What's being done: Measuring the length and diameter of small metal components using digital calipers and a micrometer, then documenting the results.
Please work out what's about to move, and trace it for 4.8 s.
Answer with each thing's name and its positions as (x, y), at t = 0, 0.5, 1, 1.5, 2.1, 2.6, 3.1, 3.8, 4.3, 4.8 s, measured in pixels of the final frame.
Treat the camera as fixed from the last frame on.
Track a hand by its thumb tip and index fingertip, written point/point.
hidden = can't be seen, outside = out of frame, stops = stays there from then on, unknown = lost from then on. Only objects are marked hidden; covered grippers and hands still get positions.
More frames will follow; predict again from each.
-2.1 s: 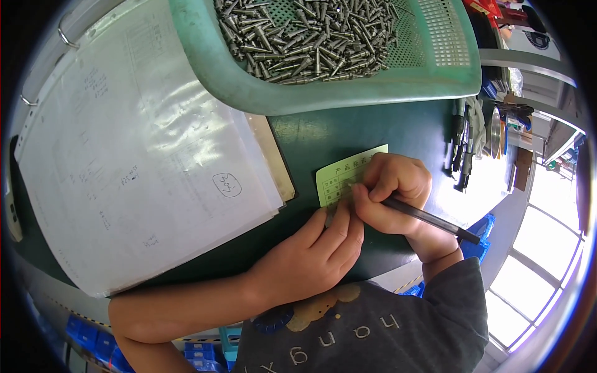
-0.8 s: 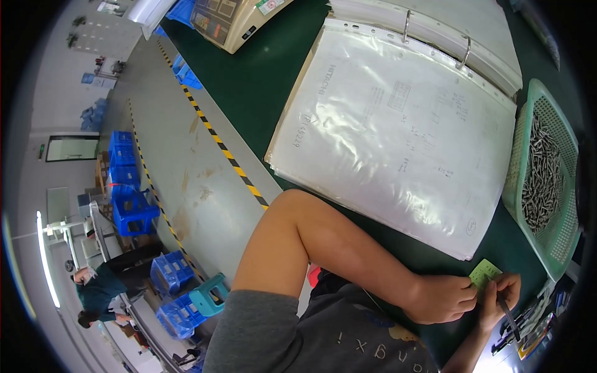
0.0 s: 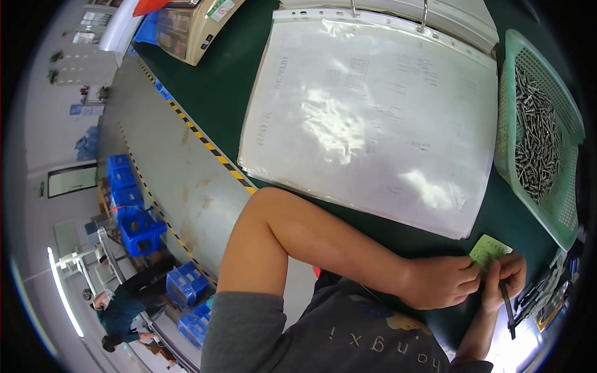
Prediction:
green product label card: (488, 254) (486, 251) (485, 256) (474, 255) (474, 254) (476, 255) (485, 258) (492, 251) (490, 256) (475, 256)
right hand: (497, 261)/(502, 274) (496, 256)/(502, 268) (494, 261)/(501, 274) (480, 262)/(489, 279) (480, 262)/(489, 279) (482, 264)/(490, 282) (493, 266)/(498, 282) (499, 257)/(504, 270) (501, 263)/(505, 276) (486, 266)/(494, 283)

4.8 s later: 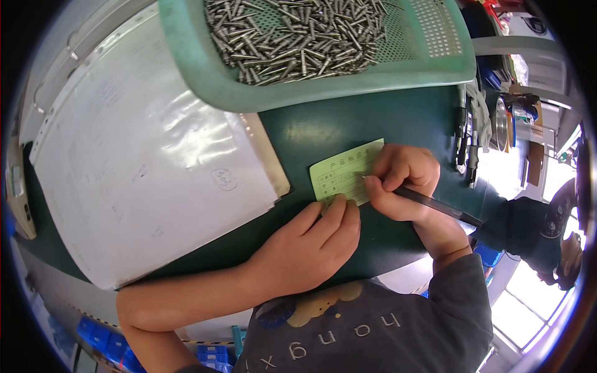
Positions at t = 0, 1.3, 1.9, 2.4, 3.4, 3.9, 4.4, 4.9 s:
black pen: (424, 200) (423, 183) (434, 158) (429, 168) (429, 179) stops
green product label card: (348, 174) (345, 173) (350, 161) (338, 167) stops
left hand: (339, 239)/(346, 221) (340, 240)/(346, 219) (372, 223)/(375, 188) (357, 228)/(358, 194) (355, 224)/(359, 194) stops
right hand: (367, 177)/(394, 186) (376, 172)/(401, 178) (397, 135)/(396, 136) (382, 149)/(407, 155) (383, 154)/(407, 163) (380, 149)/(405, 159) (380, 162)/(405, 167) (386, 149)/(409, 158)

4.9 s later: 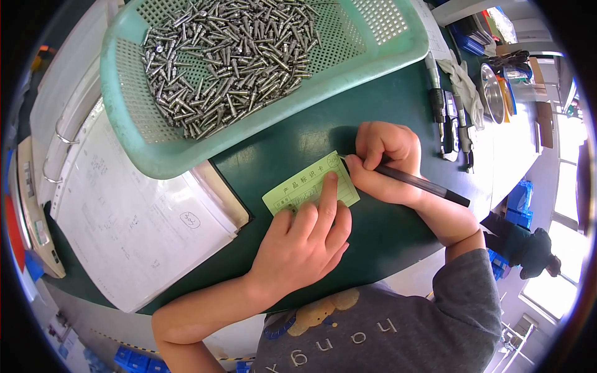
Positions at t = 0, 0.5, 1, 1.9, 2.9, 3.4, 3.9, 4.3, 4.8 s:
black pen: (407, 178) (419, 152) (394, 225) (376, 239) (377, 243) (384, 233) (383, 237) (387, 237) (388, 236)
left hand: (340, 237)/(335, 206) (339, 264)/(326, 235) (339, 269)/(329, 237) (322, 262)/(316, 253) (323, 261)/(316, 253) (326, 261)/(315, 247) (322, 256)/(315, 249) stops
right hand: (354, 158)/(379, 163) (387, 120)/(374, 137) (340, 209)/(345, 204) (323, 224)/(348, 230) (326, 224)/(351, 232) (332, 220)/(356, 224) (331, 221)/(354, 227) (334, 221)/(358, 227) (335, 220)/(359, 225)

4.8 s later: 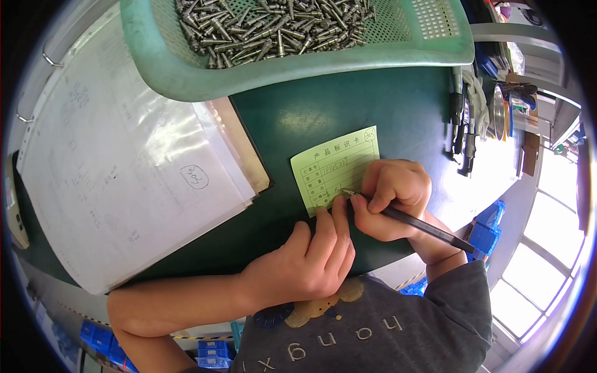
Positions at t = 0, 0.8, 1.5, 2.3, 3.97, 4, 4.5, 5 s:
black pen: (410, 220) (413, 216) (415, 217) (420, 215) (424, 214) (424, 214) (426, 218) (425, 210)
right hand: (355, 198)/(382, 206) (359, 194)/(387, 202) (364, 191)/(390, 201) (365, 190)/(392, 200) (370, 187)/(396, 198) (370, 187)/(396, 198) (370, 188)/(396, 200) (373, 185)/(399, 195)

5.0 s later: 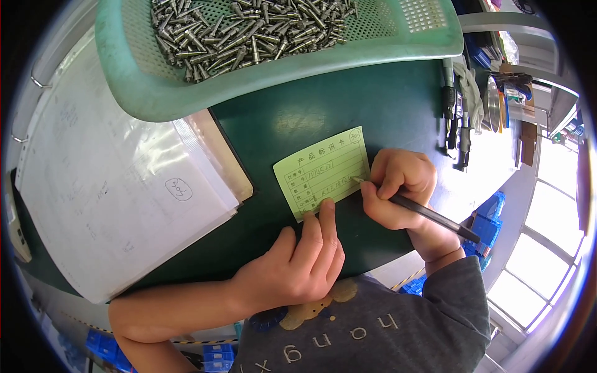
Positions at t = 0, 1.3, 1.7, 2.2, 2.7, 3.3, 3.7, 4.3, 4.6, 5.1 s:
black pen: (418, 209) (435, 184) (424, 180) (425, 180) (423, 181) (423, 182) (421, 183) (371, 173) (369, 169) (381, 176)
green product label card: (323, 173) (336, 165) stops
left hand: (321, 236)/(310, 235) (330, 233)/(323, 223) (332, 229)/(328, 215) (334, 231)/(327, 217) (335, 231)/(328, 217) (336, 234)/(326, 225) (327, 237)/(317, 234) (335, 237)/(320, 231) (343, 240)/(320, 233) (330, 236)/(317, 235)
right hand: (364, 185)/(391, 195) (428, 151)/(396, 156) (404, 148)/(392, 155) (401, 147)/(392, 155) (397, 147)/(390, 155) (392, 149)/(385, 155) (391, 152)/(385, 157) (375, 147)/(380, 116) (375, 149)/(379, 119) (395, 180)/(395, 135)

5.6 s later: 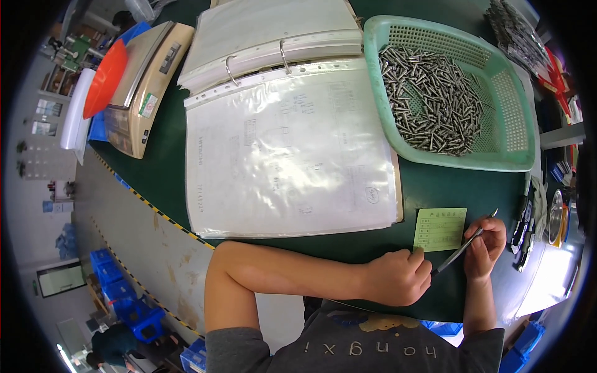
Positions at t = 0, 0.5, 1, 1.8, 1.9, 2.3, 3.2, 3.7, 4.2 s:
black pen: (465, 245) (457, 253) (482, 251) (475, 243) (472, 242) (472, 241) (482, 250) (475, 249) (476, 247)
left hand: (420, 279)/(407, 275) (416, 291)/(405, 278) (412, 282)/(395, 278) (409, 279)/(391, 280) (408, 278)/(391, 281) (411, 279)/(390, 281) (410, 278)/(391, 279) stops
right hand: (476, 241)/(485, 222) (465, 247)/(473, 230) (483, 239)/(493, 217) (470, 213)/(478, 206) (469, 213)/(476, 206) (470, 213)/(475, 205) (473, 223)/(483, 207) (466, 225)/(473, 206) (468, 223)/(475, 203)

